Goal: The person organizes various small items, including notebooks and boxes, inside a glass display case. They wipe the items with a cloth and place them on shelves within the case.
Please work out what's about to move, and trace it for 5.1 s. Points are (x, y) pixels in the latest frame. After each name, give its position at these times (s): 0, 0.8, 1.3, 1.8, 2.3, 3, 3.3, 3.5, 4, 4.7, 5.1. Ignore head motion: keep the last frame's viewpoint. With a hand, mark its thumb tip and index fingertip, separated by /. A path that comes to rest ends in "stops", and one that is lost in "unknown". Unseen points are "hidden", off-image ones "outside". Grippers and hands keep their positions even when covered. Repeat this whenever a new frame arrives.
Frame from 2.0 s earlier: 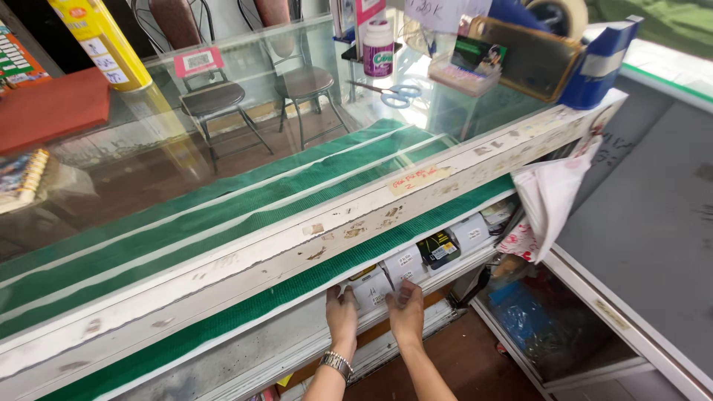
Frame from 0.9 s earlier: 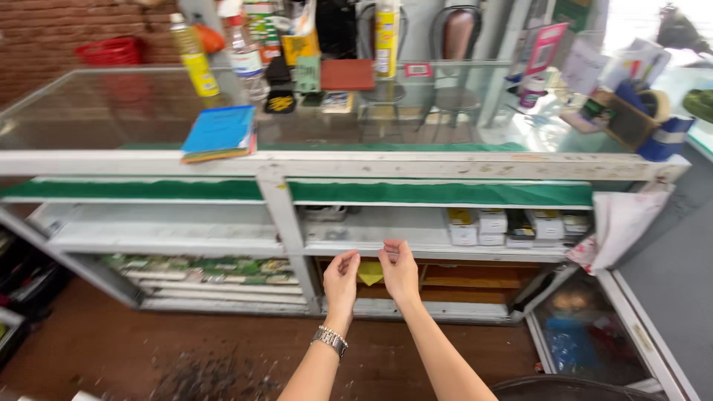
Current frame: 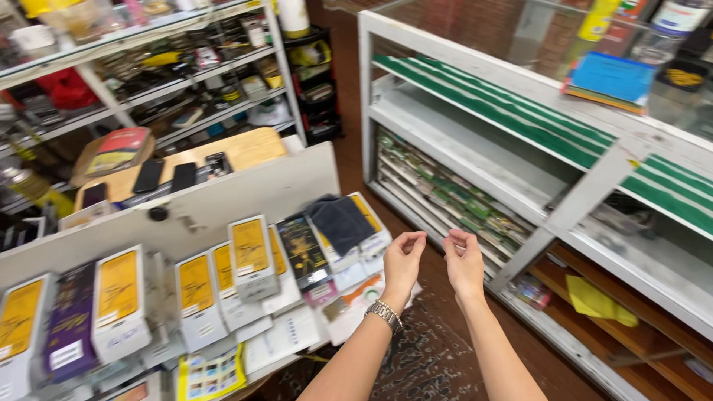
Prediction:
yellow and white box marked 13(6.7) 14 plus: (253, 256) (249, 258) (254, 250) (280, 257) (285, 257) (260, 250) (255, 253) (260, 247) (355, 247) (554, 298) (696, 343)
dark grey cloth: (340, 222) (340, 222) (340, 222) (277, 227) (281, 223) (277, 240) (304, 223) (312, 231) stops
left hand: (424, 239)/(425, 236) (224, 264)/(223, 262) (245, 250)/(255, 256) (273, 244)/(275, 241) (276, 251)/(277, 247) (255, 245)/(265, 248) (242, 254)/(253, 254) (249, 247)/(261, 247) (341, 246)/(330, 238) (526, 286)/(517, 271) (665, 328)/(640, 308)
right hand: (446, 240)/(451, 233) (284, 257)/(287, 256) (285, 239)/(284, 246) (284, 233)/(284, 211) (285, 218)/(291, 200) (271, 230)/(279, 214) (291, 221)/(304, 203) (281, 232)/(288, 228) (370, 247)/(376, 229) (577, 306)/(576, 289) outside

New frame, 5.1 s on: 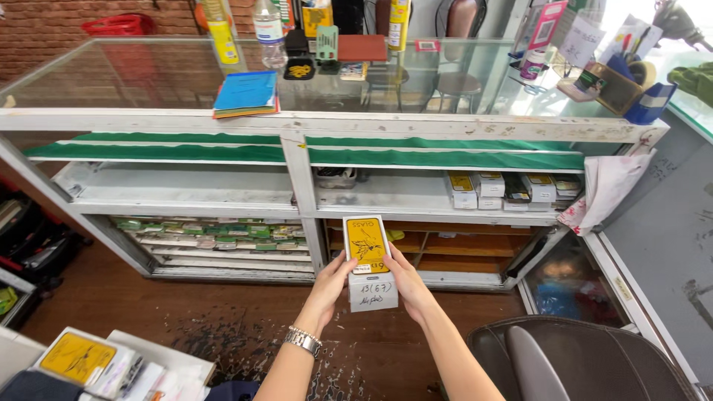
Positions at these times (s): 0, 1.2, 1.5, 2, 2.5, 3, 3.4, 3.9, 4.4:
yellow and white box marked 13(6.7) 14 plus: (369, 261) (437, 191) (453, 187) (460, 192) (462, 176) (465, 181) (465, 181) (465, 181) hidden
left hand: (354, 261)/(347, 252) (429, 187)/(421, 184) (442, 179)/(439, 179) (446, 186)/(444, 187) (455, 181)/(457, 182) (439, 170)/(442, 170) (400, 179)/(402, 177) (335, 230)/(336, 225) (200, 330)/(202, 321)
right hand: (385, 256)/(386, 242) (452, 189)/(451, 191) (461, 183)/(467, 180) (462, 188)/(475, 183) (466, 182)/(475, 179) (453, 171)/(460, 167) (418, 179)/(422, 172) (352, 223)/(354, 213) (226, 313)/(227, 297)

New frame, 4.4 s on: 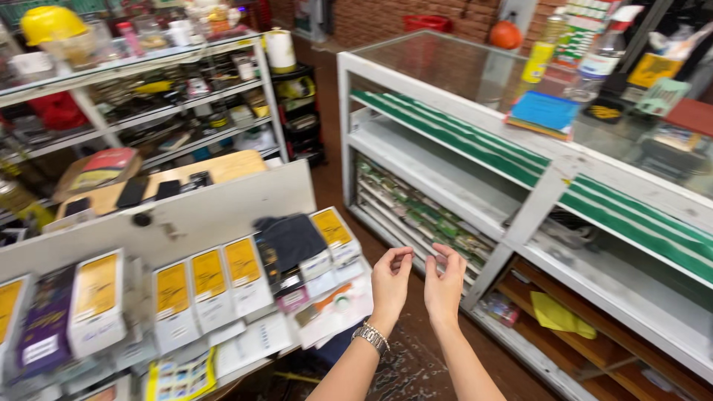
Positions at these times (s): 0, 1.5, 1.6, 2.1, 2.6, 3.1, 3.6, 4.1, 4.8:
dark grey cloth: (292, 239) (292, 239) (292, 239) (292, 239) (292, 239) (292, 239) (286, 232) (236, 222) (260, 233)
yellow and white box marked 14(6.7): (97, 301) (81, 294) (92, 290) (171, 273) (189, 275) stops
yellow and white glass protector box with blue writing: hidden hidden hidden (109, 294) (127, 292) (128, 283) (198, 244) (228, 243) (246, 249)
left hand: (409, 255)/(411, 251) (26, 304)/(59, 305) (44, 299)/(77, 304) (84, 293)/(95, 291) (102, 304)/(122, 299) (113, 292)/(115, 298) (187, 251)/(187, 249) (246, 252)/(233, 247) (238, 255)/(231, 250)
right hand: (430, 257)/(435, 248) (117, 288)/(123, 295) (122, 289)/(129, 296) (188, 267)/(192, 274) (141, 275)/(149, 270) (139, 270)/(151, 266) (280, 248)/(290, 219) (239, 235)/(247, 216) (257, 221)/(266, 218)

